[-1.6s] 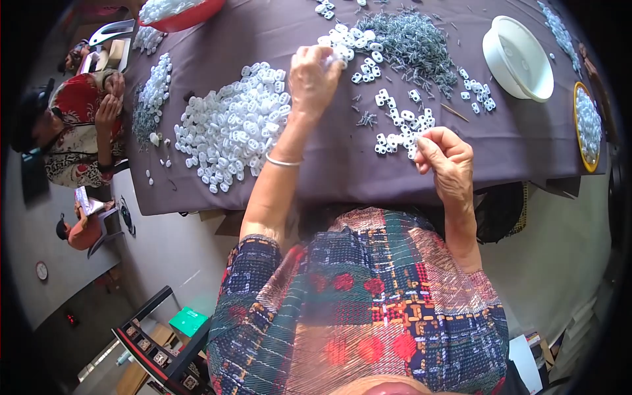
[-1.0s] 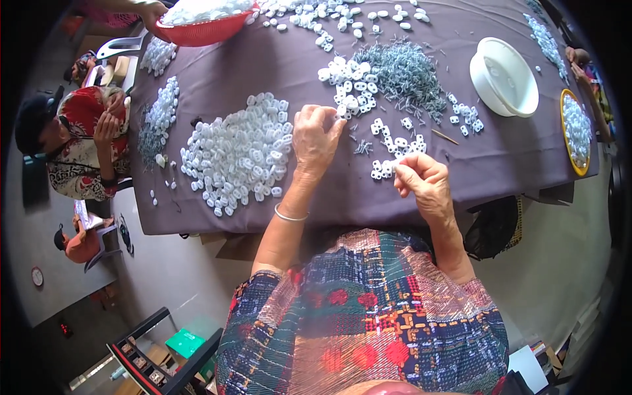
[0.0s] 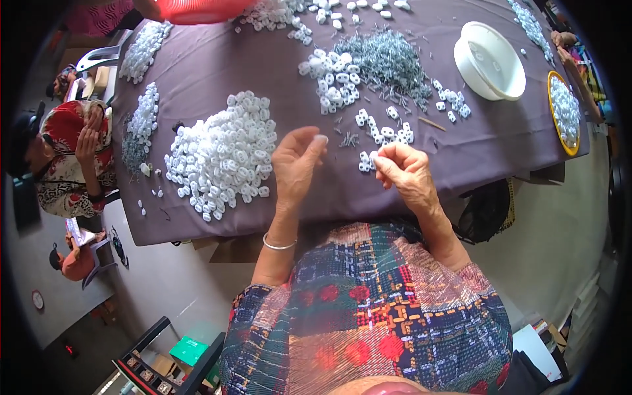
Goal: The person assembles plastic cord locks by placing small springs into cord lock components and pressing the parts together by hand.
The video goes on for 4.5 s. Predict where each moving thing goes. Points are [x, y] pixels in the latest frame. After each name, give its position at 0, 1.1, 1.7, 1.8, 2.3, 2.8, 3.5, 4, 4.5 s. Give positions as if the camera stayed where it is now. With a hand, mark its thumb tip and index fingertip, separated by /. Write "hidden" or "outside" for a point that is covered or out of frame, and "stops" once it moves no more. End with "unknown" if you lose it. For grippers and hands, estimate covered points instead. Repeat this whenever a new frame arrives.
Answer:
white cord lock plunger with spring: [375, 158] [368, 167] [368, 168] [368, 168] [373, 163] [371, 165] [366, 161] stops
left hand: [323, 138]/[318, 132] [269, 69]/[265, 64] [249, 103]/[243, 94] [248, 107]/[241, 99] [242, 107]/[238, 105] [227, 113]/[222, 106] [236, 110]/[230, 105] [246, 110]/[242, 107] [233, 104]/[234, 102]

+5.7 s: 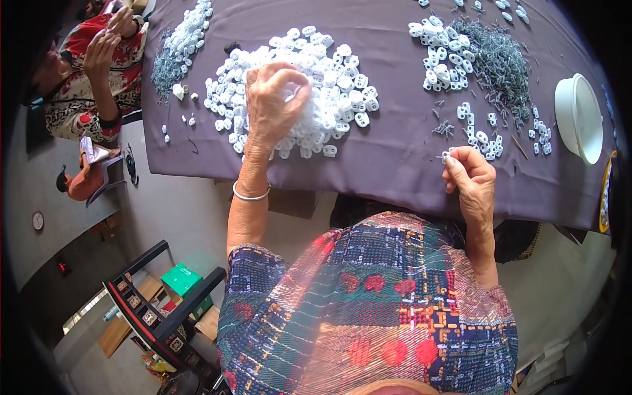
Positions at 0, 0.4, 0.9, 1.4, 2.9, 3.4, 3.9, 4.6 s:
left hand: [307, 88]/[303, 83] [313, 75]/[310, 66] [304, 76]/[296, 70] [303, 77]/[299, 69] [288, 59]/[279, 51] [312, 53]/[309, 42] [316, 51]/[313, 42] [304, 73]/[299, 58]

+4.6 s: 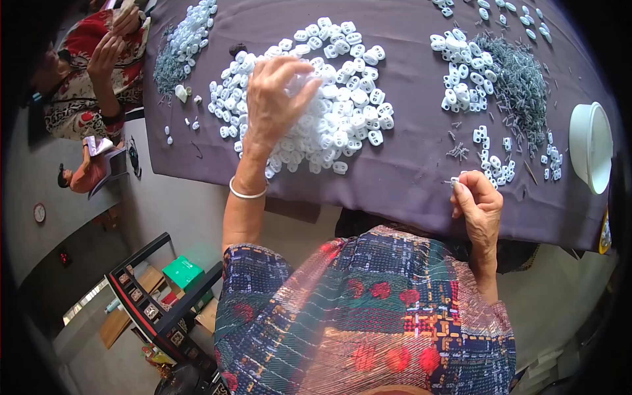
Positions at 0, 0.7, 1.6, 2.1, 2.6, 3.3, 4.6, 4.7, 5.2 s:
white cord lock plunger with spring: [454, 181] [454, 181] [452, 180] [451, 178] [454, 176] [455, 172] [466, 162] [468, 160] [476, 149]
white oval two-hole cord lock shell: hidden hidden [419, 95] [420, 65] stops
left hand: [315, 81]/[310, 64] [358, 69]/[349, 56] [413, 94]/[406, 84] [386, 47]/[366, 28] [353, 41]/[341, 28] [306, 77]/[301, 72] [418, 115]/[406, 106] [432, 193]/[421, 182] [291, 211]/[287, 214]
right hand: [455, 184]/[455, 181] [454, 183]/[454, 180] [452, 184]/[451, 184] [451, 184]/[451, 182] [455, 180]/[454, 176] [455, 177]/[454, 173] [468, 169]/[465, 164] [472, 166]/[468, 162] [478, 156]/[475, 148]

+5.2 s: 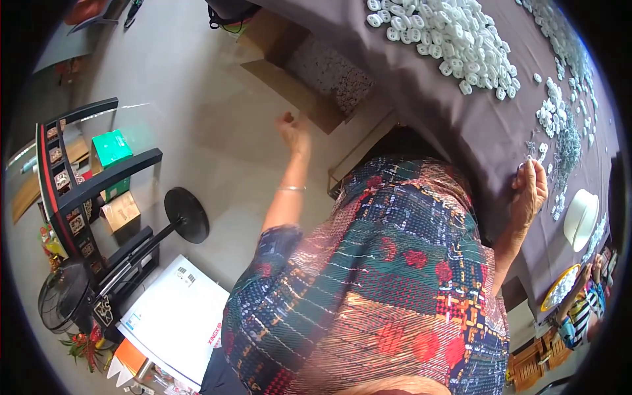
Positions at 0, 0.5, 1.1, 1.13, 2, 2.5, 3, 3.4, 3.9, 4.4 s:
white cord lock plunger with spring: [528, 158] [539, 175] [521, 147] [521, 148] [516, 158] [510, 158] [515, 155] [509, 147] [511, 152] [519, 152]
open cardboard box: [314, 74] [343, 64] [319, 78] [319, 75] [342, 79] stops
left hand: [307, 110]/[295, 113] [337, 103]/[335, 107] [316, 101]/[325, 94] [318, 102]/[326, 94] [337, 121]/[334, 116] [409, 132]/[398, 129] [454, 147]/[448, 138] [437, 154]/[433, 149] [475, 134]/[477, 128] [485, 122]/[484, 119]
right hand: [528, 163]/[527, 158] [536, 165]/[535, 161] [522, 148]/[517, 146] [522, 149]/[517, 148] [512, 152]/[509, 150] [511, 161]/[509, 158] [514, 160]/[510, 156] [509, 158]/[505, 149] [512, 159]/[506, 151] [519, 164]/[512, 158]

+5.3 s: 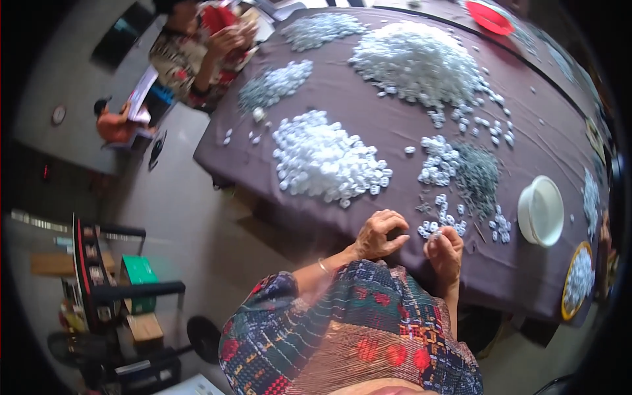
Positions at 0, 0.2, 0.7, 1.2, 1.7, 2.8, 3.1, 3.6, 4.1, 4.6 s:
white cord lock plunger with spring: [434, 235] [440, 237] [417, 235] [442, 224] [444, 229] [462, 238] [462, 239] [464, 237] [466, 236] [423, 224]
white oval cord lock housing: hidden hidden [450, 219] [450, 219] [450, 219] [450, 222] [437, 212] [397, 208] [410, 211] [406, 221]
left hand: [405, 237]/[405, 228] [406, 239]/[404, 231] [402, 243]/[402, 236] [405, 215]/[404, 209] [403, 216]/[402, 209] [447, 224]/[449, 218] [426, 212]/[430, 209] [389, 209]/[386, 200] [408, 214]/[408, 206] [400, 219]/[405, 214]
right hand: [440, 236]/[437, 233] [440, 237]/[438, 235] [420, 238]/[418, 235] [445, 226]/[441, 226] [444, 232]/[441, 232] [461, 240]/[461, 237] [461, 240]/[461, 237] [464, 240]/[463, 235] [466, 240]/[465, 235] [424, 228]/[422, 227]

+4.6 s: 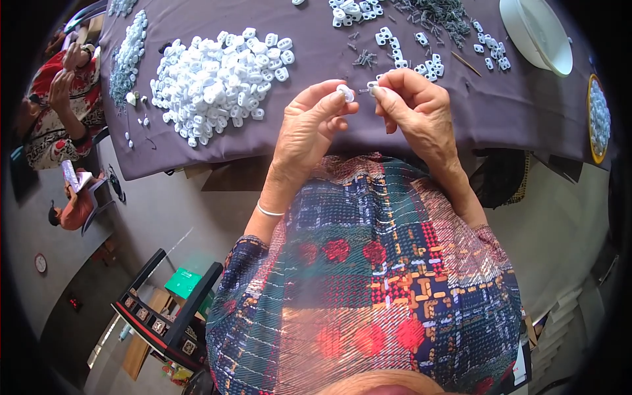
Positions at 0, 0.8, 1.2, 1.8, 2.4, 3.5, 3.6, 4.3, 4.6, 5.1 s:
white cord lock plunger with spring: [372, 86] [360, 99] [357, 101] [354, 102] [350, 95] [354, 104] [354, 104] [350, 105] [344, 111] hidden
white oval cord lock housing: [346, 93] [347, 105] [350, 105] [349, 104] [347, 97] [351, 106] [352, 106] [348, 107] [341, 112] hidden
left hand: [335, 95]/[340, 83] [339, 108]/[343, 100] [341, 107]/[347, 101] [342, 106]/[346, 100] [338, 97]/[343, 94] [338, 103]/[343, 103] [338, 104]/[343, 104] [338, 105]/[342, 105] [331, 105]/[334, 104] [231, 67]/[224, 58]
right hand: [376, 91]/[374, 90] [364, 103]/[365, 103] [361, 102]/[360, 106] [358, 102]/[357, 108] [351, 98]/[351, 99] [353, 115]/[360, 107] [353, 115]/[360, 107] [351, 118]/[355, 114] [352, 119]/[352, 107] [395, 44]/[390, 34]

